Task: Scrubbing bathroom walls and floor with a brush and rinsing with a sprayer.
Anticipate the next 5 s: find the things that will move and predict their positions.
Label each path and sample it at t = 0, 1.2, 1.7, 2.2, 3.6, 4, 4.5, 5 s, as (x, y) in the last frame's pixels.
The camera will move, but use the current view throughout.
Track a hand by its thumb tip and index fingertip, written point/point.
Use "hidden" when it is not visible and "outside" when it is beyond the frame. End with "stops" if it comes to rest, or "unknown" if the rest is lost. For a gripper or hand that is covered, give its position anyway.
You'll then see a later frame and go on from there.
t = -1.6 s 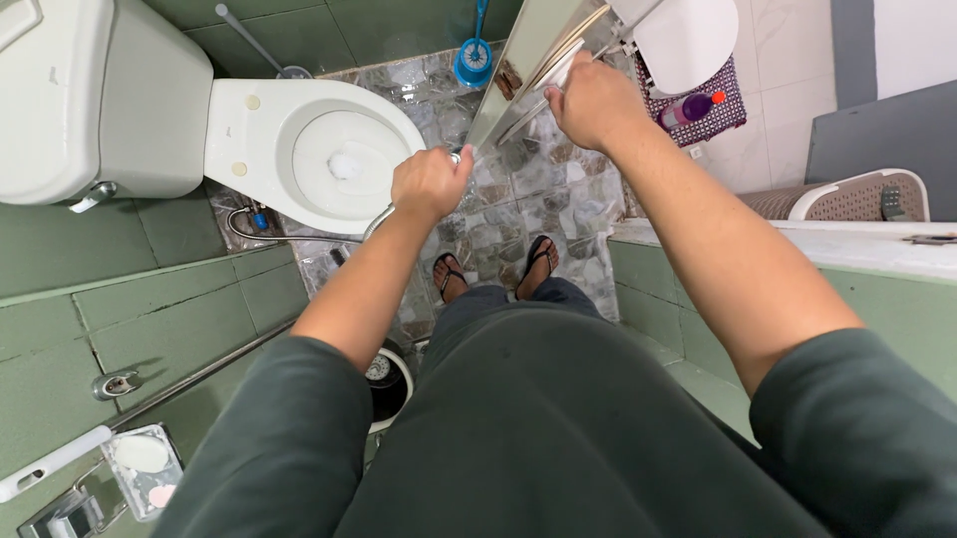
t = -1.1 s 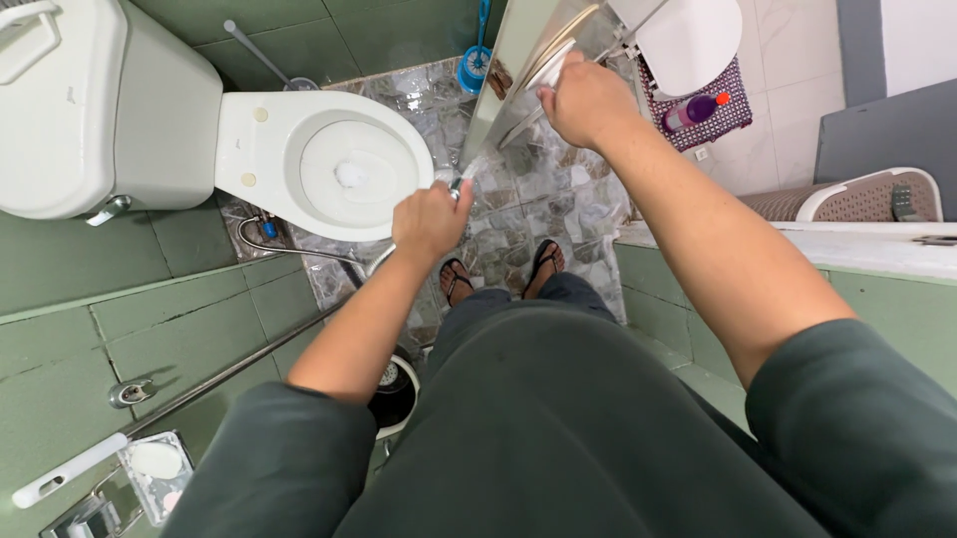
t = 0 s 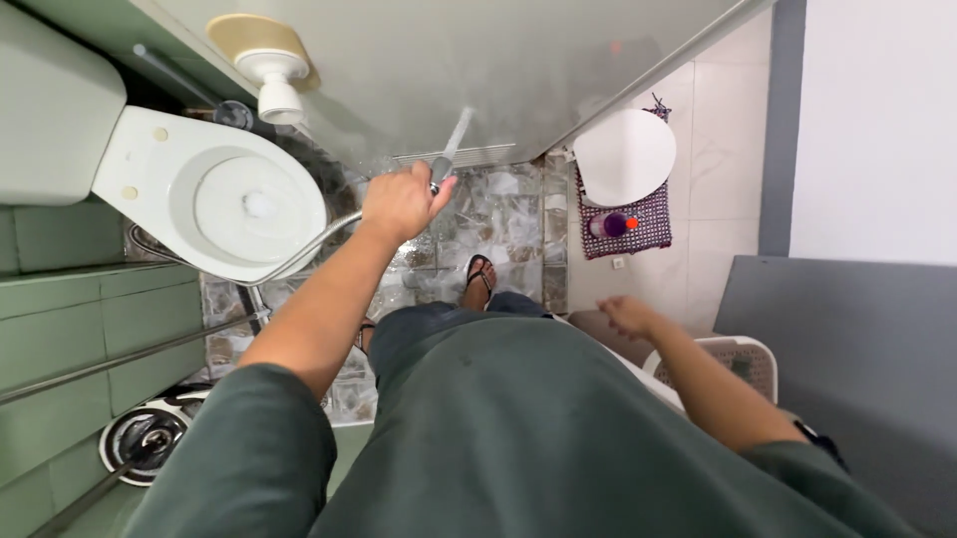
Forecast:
chrome bidet sprayer: (440, 172) (314, 295) (153, 339) (181, 324) (13, 354) outside outside outside
left hand: (446, 178)/(414, 184) (332, 293)/(320, 307) (171, 326)/(183, 348) (201, 313)/(206, 334) (64, 335)/(81, 321) (53, 334)/(72, 332) (101, 435)/(108, 422) outside
right hand: (598, 300)/(602, 310) (424, 266)/(423, 264) (316, 296)/(318, 297) (306, 283)/(309, 289) (11, 331)/(89, 323) outside/(82, 326) outside outside

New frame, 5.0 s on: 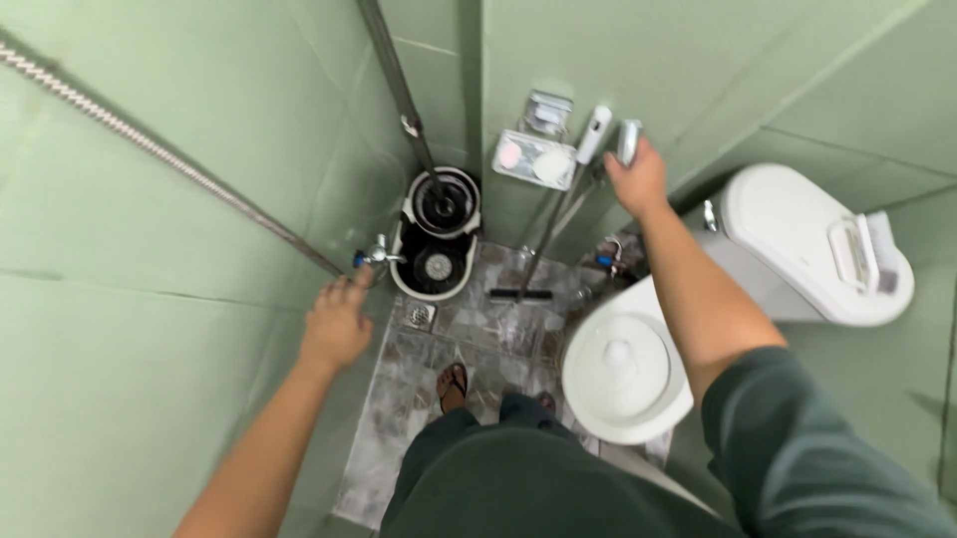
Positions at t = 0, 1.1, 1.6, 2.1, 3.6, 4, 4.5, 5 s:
chrome bidet sprayer: (628, 142) hidden (609, 153) stops
handheld shower head with hose: hidden hidden hidden (683, 47) (552, 391) (556, 396) (545, 372) (558, 342)
left hand: (365, 318)/(356, 262) (220, 302)/(169, 263) (252, 353)/(216, 312) (356, 333)/(345, 305) (394, 252)/(387, 247) (389, 248)/(381, 254) (473, 285)/(473, 290) (570, 329)/(578, 345)

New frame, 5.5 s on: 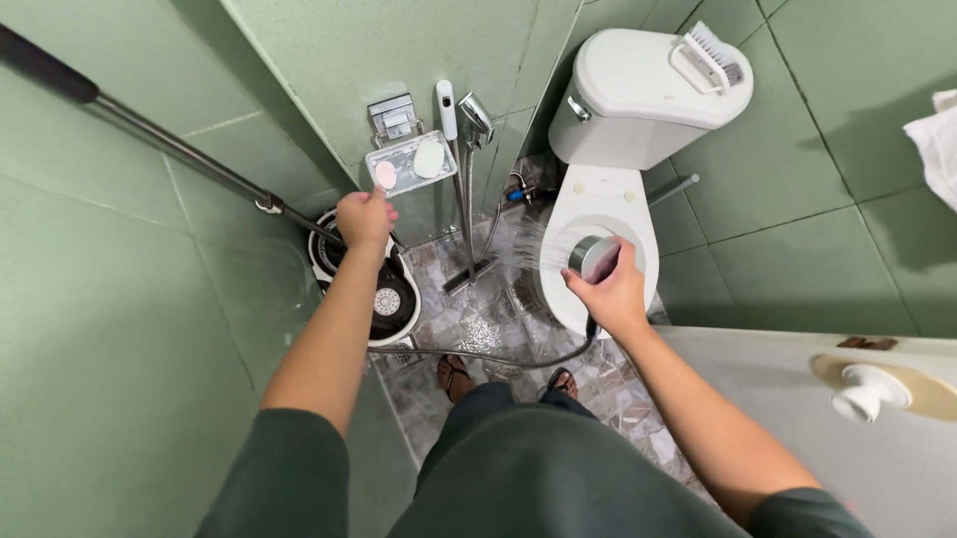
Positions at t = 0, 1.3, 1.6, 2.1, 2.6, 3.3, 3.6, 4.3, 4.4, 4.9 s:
handheld shower head with hose: (594, 259) (432, 156) (418, 109) (463, 155) (542, 189) (616, 273) (631, 305) (639, 337) (639, 335) (645, 312)
soap tray with two soap bars: (410, 164) (306, 238) (314, 237) (325, 224) (386, 169) (418, 164) stops
long-handled floor brush with white grip: (458, 182) (458, 182) (458, 182) (458, 182) (458, 182) (458, 182) (475, 187) (516, 250) (524, 264) (539, 250)
left hand: (381, 185)/(382, 198) (290, 271)/(290, 275) (295, 270)/(294, 274) (303, 258)/(302, 263) (359, 196)/(356, 201) (442, 119)/(419, 75) (477, 86)/(457, 70) (535, 238)/(525, 242) (544, 261)/(532, 267) (550, 222)/(524, 236)
right hand: (565, 274)/(608, 245) (407, 181)/(447, 126) (399, 136)/(438, 69) (442, 181)/(477, 124) (512, 207)/(550, 170) (588, 284)/(632, 256) (602, 315)/(644, 290) (615, 352)/(649, 318) (618, 350)/(649, 311) (623, 333)/(651, 292)

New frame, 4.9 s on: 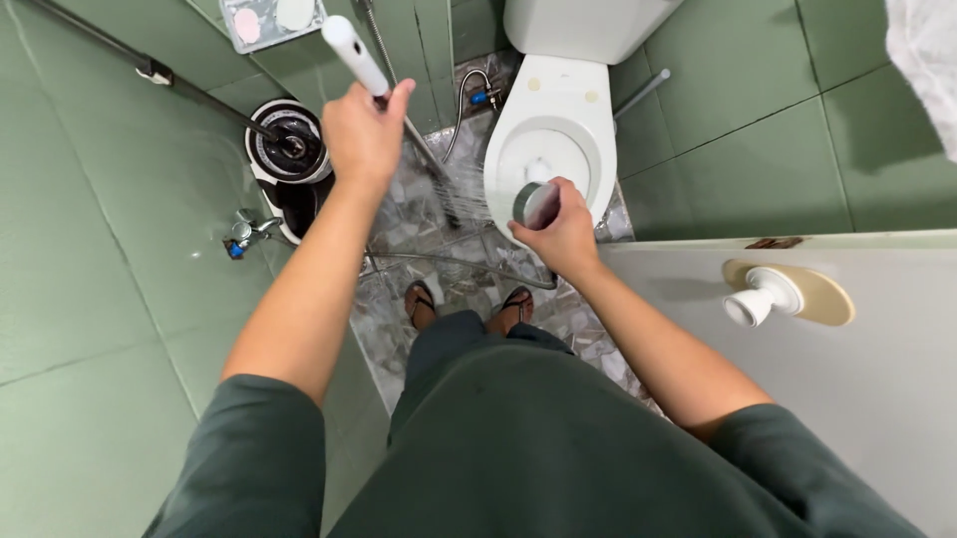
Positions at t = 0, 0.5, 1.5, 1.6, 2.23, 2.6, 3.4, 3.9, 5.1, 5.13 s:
handheld shower head with hose: (537, 206) (510, 240) (396, 190) (417, 179) (612, 266) (578, 253) (576, 249) (644, 182) (706, 193) (716, 196)
long-handled floor brush with white grip: (401, 123) (290, 144) (302, 202) (297, 193) (300, 171) (305, 166) (302, 174) (309, 168) (373, 135) (375, 136)
left hand: (410, 86)/(385, 105) (327, 122)/(326, 129) (388, 169)/(392, 165) (382, 156)/(391, 155) (326, 152)/(325, 144) (324, 152)/(320, 141) (324, 158)/(323, 150) (323, 159)/(322, 152) (351, 141)/(351, 135) (353, 142)/(352, 135)
right hand: (511, 228)/(547, 185) (490, 256)/(529, 217) (364, 210)/(416, 164) (384, 196)/(434, 154) (584, 259)/(622, 265) (549, 245)/(582, 256) (547, 241)/(583, 249) (613, 166)/(652, 187) (680, 181)/(731, 200) (688, 181)/(739, 203)

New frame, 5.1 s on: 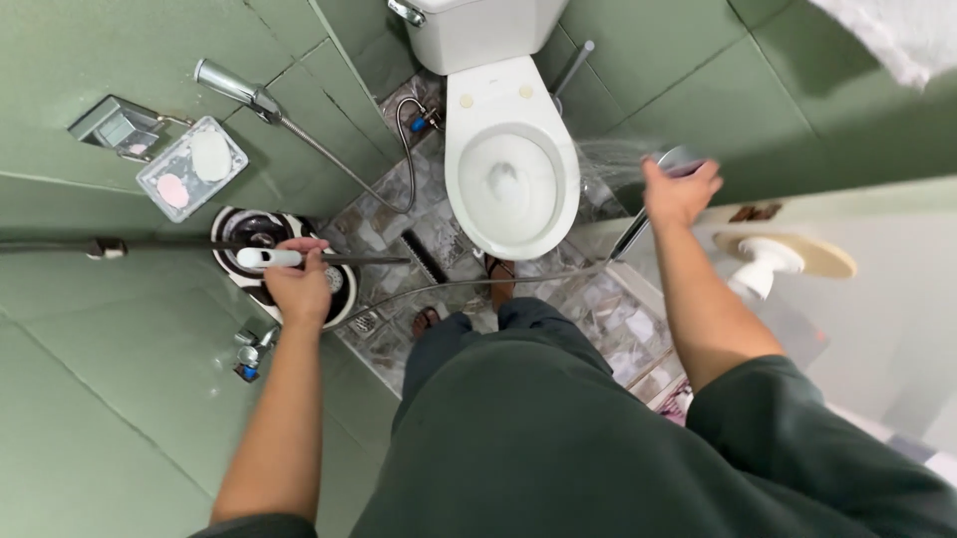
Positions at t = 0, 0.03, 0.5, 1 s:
handheld shower head with hose: (677, 163) (689, 163) (676, 226) (506, 274)
long-handled floor brush with white grip: (338, 260) (340, 259) (326, 286) (383, 295)
left hand: (318, 249)/(315, 244) (319, 249)/(316, 244) (318, 275)/(314, 272) (394, 283)/(395, 247)
right hand: (647, 161)/(704, 161) (656, 159)/(714, 162) (648, 214)/(702, 241) (472, 282)/(525, 262)

